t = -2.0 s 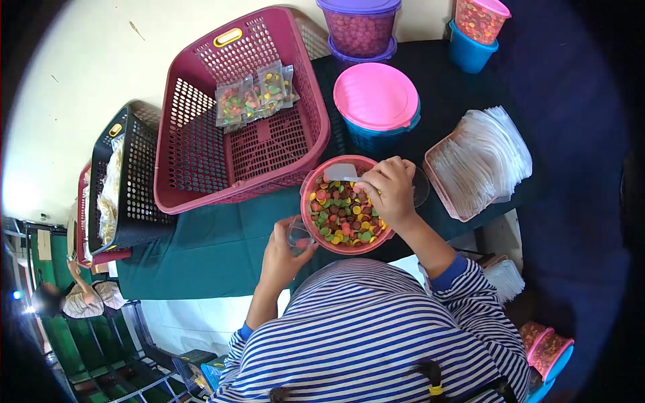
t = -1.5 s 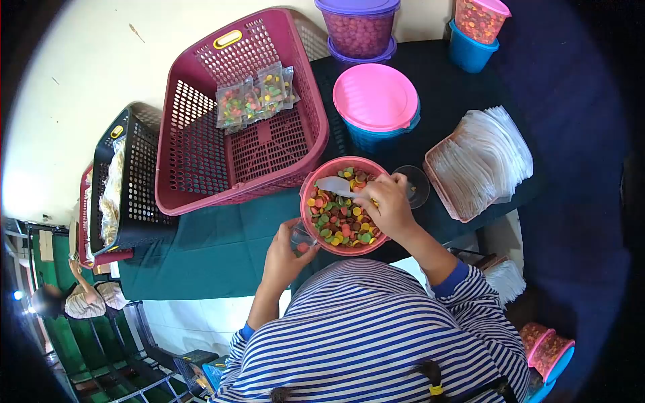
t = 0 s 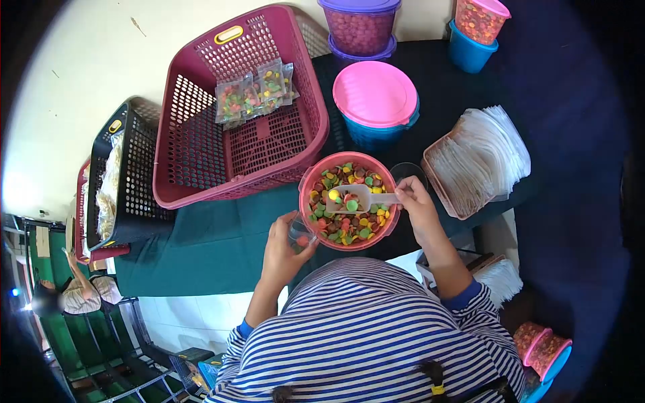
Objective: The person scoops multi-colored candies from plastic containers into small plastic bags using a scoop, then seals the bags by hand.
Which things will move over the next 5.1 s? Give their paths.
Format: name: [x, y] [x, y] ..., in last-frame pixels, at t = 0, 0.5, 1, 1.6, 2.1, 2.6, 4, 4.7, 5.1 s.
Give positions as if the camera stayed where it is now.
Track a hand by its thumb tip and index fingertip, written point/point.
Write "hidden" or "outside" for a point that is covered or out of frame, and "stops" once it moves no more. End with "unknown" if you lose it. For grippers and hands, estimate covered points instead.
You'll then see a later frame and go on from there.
translucent plastic scoop: [361, 198] [363, 194] [360, 206] [355, 212] [357, 209] [356, 211] [350, 218] [348, 217] [339, 220]
small clear zip bag with candies: [302, 235] [304, 233] [314, 231] [318, 232] [317, 232] [317, 233] [321, 235] [321, 236] [313, 232]
left hand: [314, 243]/[294, 215] [316, 242]/[295, 214] [324, 246]/[305, 211] [331, 248]/[311, 210] [331, 249]/[309, 209] [331, 249]/[311, 210] [333, 252]/[315, 212] [334, 253]/[315, 212] [329, 241]/[317, 202]
right hand: [396, 189]/[397, 189] [401, 182]/[400, 184] [396, 181]/[399, 180] [386, 184]/[389, 183] [389, 183]/[393, 182] [388, 185]/[392, 184] [383, 192]/[388, 189] [383, 190]/[387, 187] [367, 225]/[373, 219]

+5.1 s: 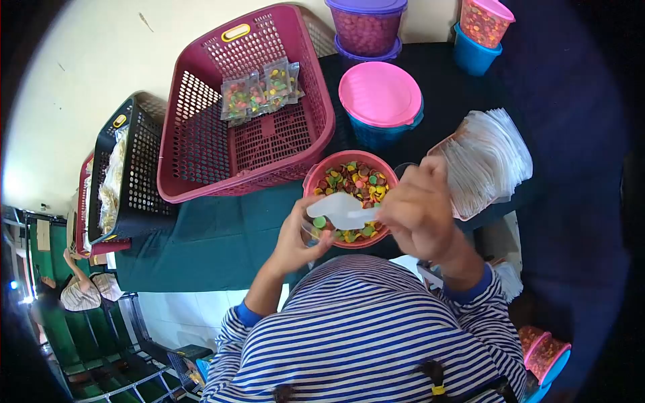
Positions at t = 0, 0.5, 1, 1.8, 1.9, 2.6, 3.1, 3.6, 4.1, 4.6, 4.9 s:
translucent plastic scoop: [347, 213] [333, 232] [348, 242] [388, 187] [397, 161] [420, 181] [416, 188] [416, 191] stops
small clear zip bag with candies: [317, 228] [315, 254] [302, 258] [301, 247] [289, 238] [284, 242] [283, 244] [280, 246] [271, 252] [267, 244] [269, 245]
large round pink lid: [380, 95] [380, 95] [380, 95] [380, 95] [380, 95] [380, 95] [380, 95] [380, 95] [378, 84] [383, 151] [348, 201]
left hand: [334, 237]/[323, 198] [318, 241]/[365, 204] [308, 239]/[363, 205] [301, 238]/[332, 189] [288, 225]/[287, 175] [281, 240]/[246, 209] [272, 240]/[239, 213] [275, 236]/[243, 210] [272, 241]/[240, 219] [273, 235]/[240, 212] [279, 237]/[245, 211]
right hand: [373, 219]/[380, 212] [330, 169]/[341, 163] [362, 140]/[371, 125] [423, 149]/[443, 141] [443, 143]/[456, 136] [452, 192]/[453, 194] [428, 196]/[434, 197] [404, 152]/[409, 139] [390, 125]/[391, 121] [423, 203]/[427, 199] [388, 242]/[388, 239]

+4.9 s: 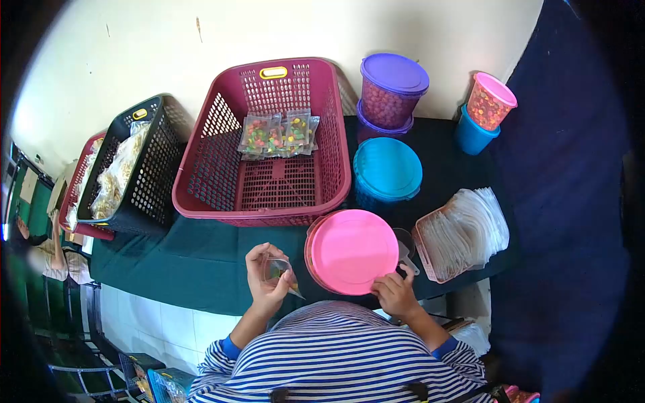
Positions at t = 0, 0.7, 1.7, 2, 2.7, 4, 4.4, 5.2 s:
small clear zip bag with candies: [281, 276] [290, 272] [344, 274] [344, 275] [349, 273] [343, 271] [294, 249] [340, 276]
left hand: [290, 271]/[266, 244] [303, 268]/[273, 231] [326, 263]/[328, 256] [323, 264]/[327, 264] [339, 266]/[336, 264] [328, 263]/[327, 261] [257, 238]/[261, 239] [332, 252]/[326, 236]
right hand: [374, 292]/[375, 289] [369, 290]/[371, 276] [365, 263]/[364, 250] [368, 265]/[366, 257] [358, 267]/[360, 262] [357, 265]/[363, 259] [400, 236]/[402, 241] [338, 267]/[342, 253]

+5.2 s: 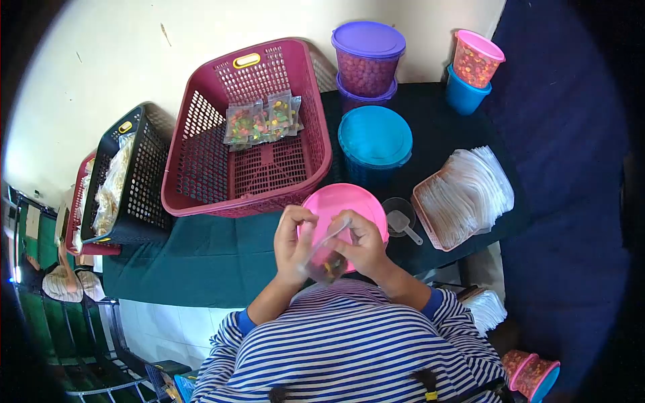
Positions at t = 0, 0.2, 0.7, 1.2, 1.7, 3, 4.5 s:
small clear zip bag with candies: [326, 254] [331, 241] [336, 253] [327, 240] [419, 187] [253, 104] [277, 115]
left hand: [313, 229]/[306, 214] [316, 243]/[316, 234] [320, 239]/[312, 238] [297, 223]/[295, 226] [261, 222]/[259, 209] [172, 235]/[170, 231] [242, 92]/[249, 83]
right hand: [324, 245]/[327, 230] [337, 230]/[344, 223] [347, 232]/[349, 229] [339, 244]/[337, 217] [437, 203]/[431, 191] [253, 112]/[259, 111] [238, 111]/[249, 94]

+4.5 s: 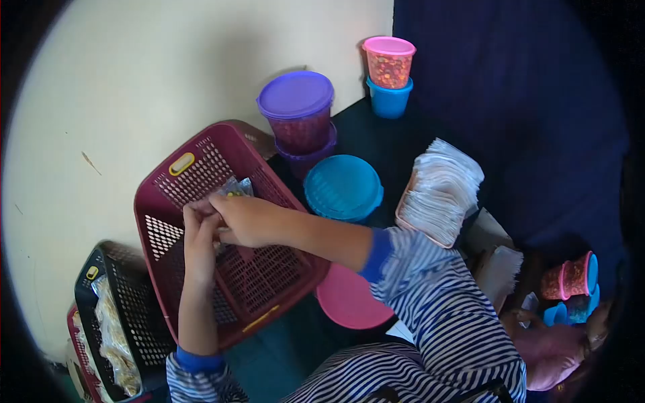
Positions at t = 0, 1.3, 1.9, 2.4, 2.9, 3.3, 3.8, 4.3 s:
empty clear zip bag: hidden hidden [457, 217] [414, 254] [376, 281] [372, 299] [368, 312] [397, 286]
left hand: [214, 217]/[213, 203] [420, 219]/[420, 218] [432, 213]/[431, 209] [388, 255]/[385, 255] [383, 287]/[321, 262] [370, 328]/[324, 271] [393, 318]/[332, 273] [411, 297]/[427, 272]
right hand: [218, 237]/[217, 213] [442, 234]/[446, 232] [473, 214]/[475, 214] [437, 245]/[437, 241] [400, 292]/[405, 287] [387, 342]/[393, 339] [415, 340]/[406, 324] [429, 291]/[413, 286]

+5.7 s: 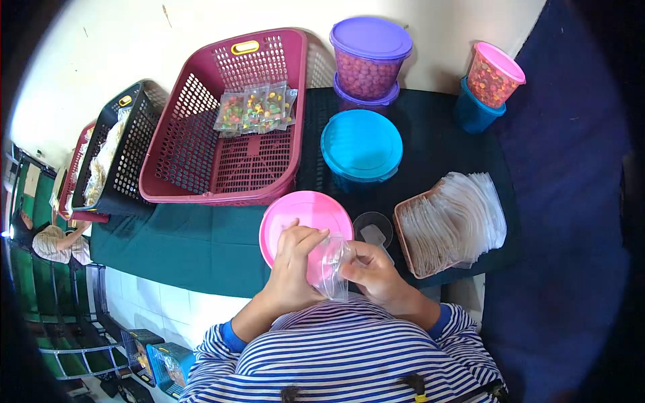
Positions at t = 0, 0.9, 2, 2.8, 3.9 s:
empty clear zip bag: [332, 267] [253, 266] [188, 248] [196, 253] [195, 247]
left hand: [340, 286]/[328, 231] [281, 263]/[258, 239] [209, 246]/[183, 217] [218, 255]/[190, 221] [217, 248]/[188, 215]
right hand: [339, 269]/[340, 272] [328, 255]/[337, 247] [322, 241]/[324, 247] [332, 245]/[332, 249] [329, 238]/[331, 242]

